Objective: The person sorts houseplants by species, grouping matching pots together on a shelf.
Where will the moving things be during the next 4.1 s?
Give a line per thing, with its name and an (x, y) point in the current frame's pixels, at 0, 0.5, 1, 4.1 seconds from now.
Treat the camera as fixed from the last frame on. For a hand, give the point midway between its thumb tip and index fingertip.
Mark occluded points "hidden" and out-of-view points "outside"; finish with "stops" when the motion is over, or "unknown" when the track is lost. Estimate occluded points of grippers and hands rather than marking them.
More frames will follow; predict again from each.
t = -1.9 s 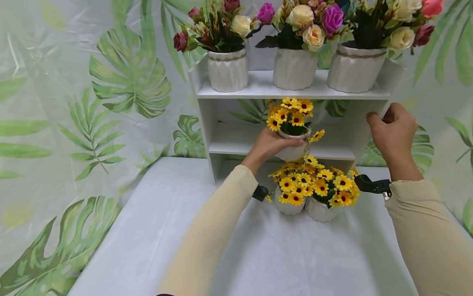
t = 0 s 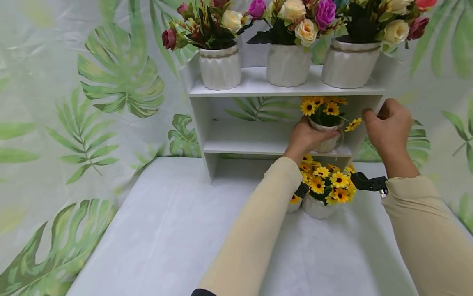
dense yellow daisies in white pot: (296, 189) (296, 189) (296, 189) (286, 193)
left hand: (328, 123) (329, 123) (287, 150) (287, 186)

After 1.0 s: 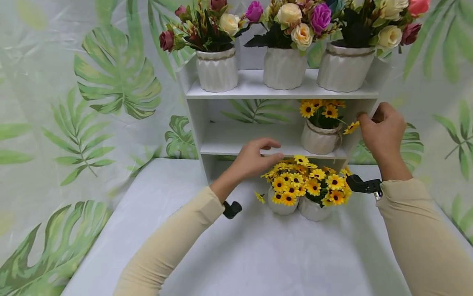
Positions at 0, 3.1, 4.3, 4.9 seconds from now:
dense yellow daisies in white pot: (285, 189) (283, 194) (238, 174) (244, 130)
left hand: (284, 152) (284, 188) (248, 179) (251, 133)

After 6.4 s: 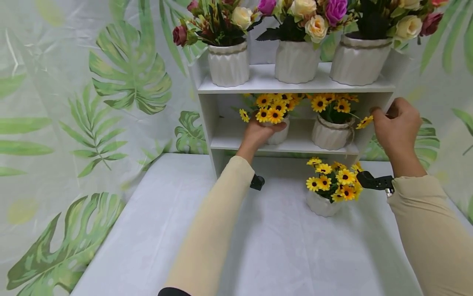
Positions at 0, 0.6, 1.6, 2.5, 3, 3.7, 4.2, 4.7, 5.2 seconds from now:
dense yellow daisies in white pot: (274, 119) (288, 119) stops
yellow daisies in white pot: (329, 189) (329, 189) (329, 189) (329, 189) (331, 188) (331, 189) (317, 190) (282, 198) (258, 186)
left hand: (277, 111) (293, 116) (280, 172) (329, 194) (335, 191) (335, 192) (321, 195) (286, 204) (265, 193)

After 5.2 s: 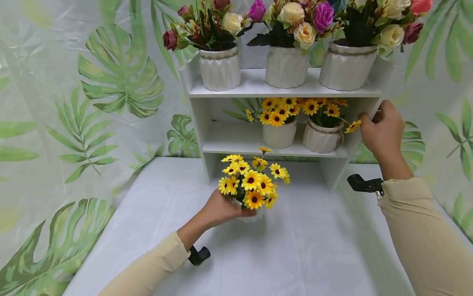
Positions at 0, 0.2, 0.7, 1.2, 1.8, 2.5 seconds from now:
yellow daisies in white pot: (249, 190) (241, 177) (218, 133) (231, 121) (226, 121) (226, 120)
left hand: (257, 196) (250, 185) (226, 136) (239, 123) (233, 120) (227, 117)

